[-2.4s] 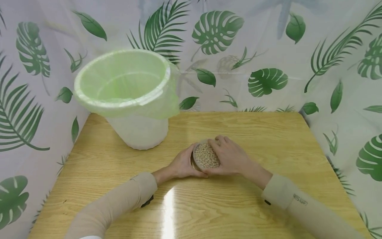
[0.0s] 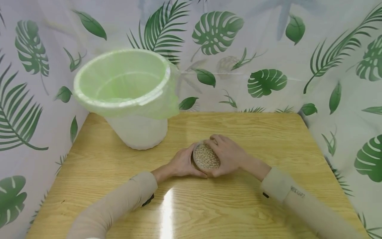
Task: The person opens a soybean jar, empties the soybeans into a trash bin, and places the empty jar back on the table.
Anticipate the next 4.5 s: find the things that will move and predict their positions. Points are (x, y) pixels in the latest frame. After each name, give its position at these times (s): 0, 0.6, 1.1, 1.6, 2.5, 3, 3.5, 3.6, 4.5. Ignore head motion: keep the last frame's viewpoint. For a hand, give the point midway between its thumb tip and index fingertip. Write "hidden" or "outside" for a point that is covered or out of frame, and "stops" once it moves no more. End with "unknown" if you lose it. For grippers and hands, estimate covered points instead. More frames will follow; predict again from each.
translucent round lid: (209, 155) (210, 155) (211, 155) (210, 154) (210, 153) (230, 149) (247, 151) (247, 152) (248, 159)
right hand: (211, 153) (211, 152) (210, 154) (211, 152) (211, 152) (231, 147) (245, 148) (246, 149) (244, 156)

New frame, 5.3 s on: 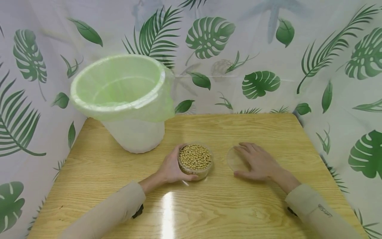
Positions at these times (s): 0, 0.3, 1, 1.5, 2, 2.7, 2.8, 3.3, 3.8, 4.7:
clear round plastic jar: (195, 161) (189, 158) (171, 144) (153, 128) (120, 100) (101, 78) (100, 77) (106, 75) (109, 76) (113, 78)
yellow soybeans: (195, 157) (189, 155) (171, 142) (153, 125) (119, 95) (100, 71) (100, 70) (105, 68) (110, 72) (115, 76)
left hand: (198, 156) (192, 154) (175, 144) (158, 130) (128, 106) (110, 81) (111, 81) (116, 76) (117, 78) (120, 80)
right hand: (236, 155) (230, 152) (212, 139) (196, 124) (177, 107) (162, 100) stops

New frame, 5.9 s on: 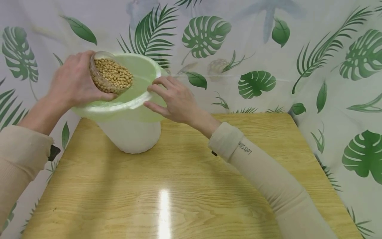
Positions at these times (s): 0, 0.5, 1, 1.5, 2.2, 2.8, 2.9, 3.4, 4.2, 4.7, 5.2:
clear round plastic jar: (110, 75) (109, 75) (109, 73) (109, 73) (108, 71) (109, 70) (108, 69) stops

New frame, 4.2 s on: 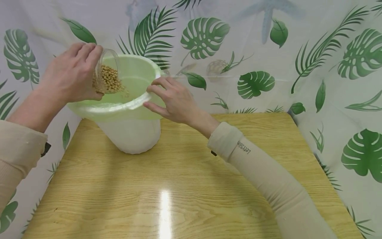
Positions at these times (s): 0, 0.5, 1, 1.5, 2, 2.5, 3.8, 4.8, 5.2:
clear round plastic jar: (106, 71) (106, 72) (105, 70) (107, 70) (104, 68) (101, 68) (102, 67) (100, 67) (98, 66)
left hand: (114, 77) (114, 78) (114, 75) (115, 73) (113, 70) (117, 66) (117, 68) (115, 68) (109, 66)

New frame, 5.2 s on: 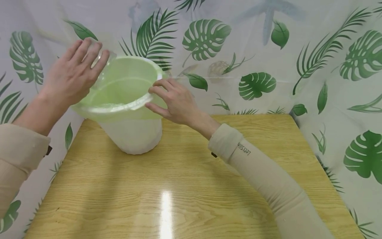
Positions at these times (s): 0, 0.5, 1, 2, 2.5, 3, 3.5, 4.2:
clear round plastic jar: (101, 66) (100, 66) (106, 63) (169, 109) (186, 133) (193, 150) (195, 167) (197, 177)
left hand: (112, 67) (108, 73) (116, 71) (170, 114) (186, 135) (194, 150) (196, 164) (197, 172)
right hand: (158, 100) (159, 101) (166, 102) (195, 111) (206, 131) (209, 148) (210, 162) (211, 171)

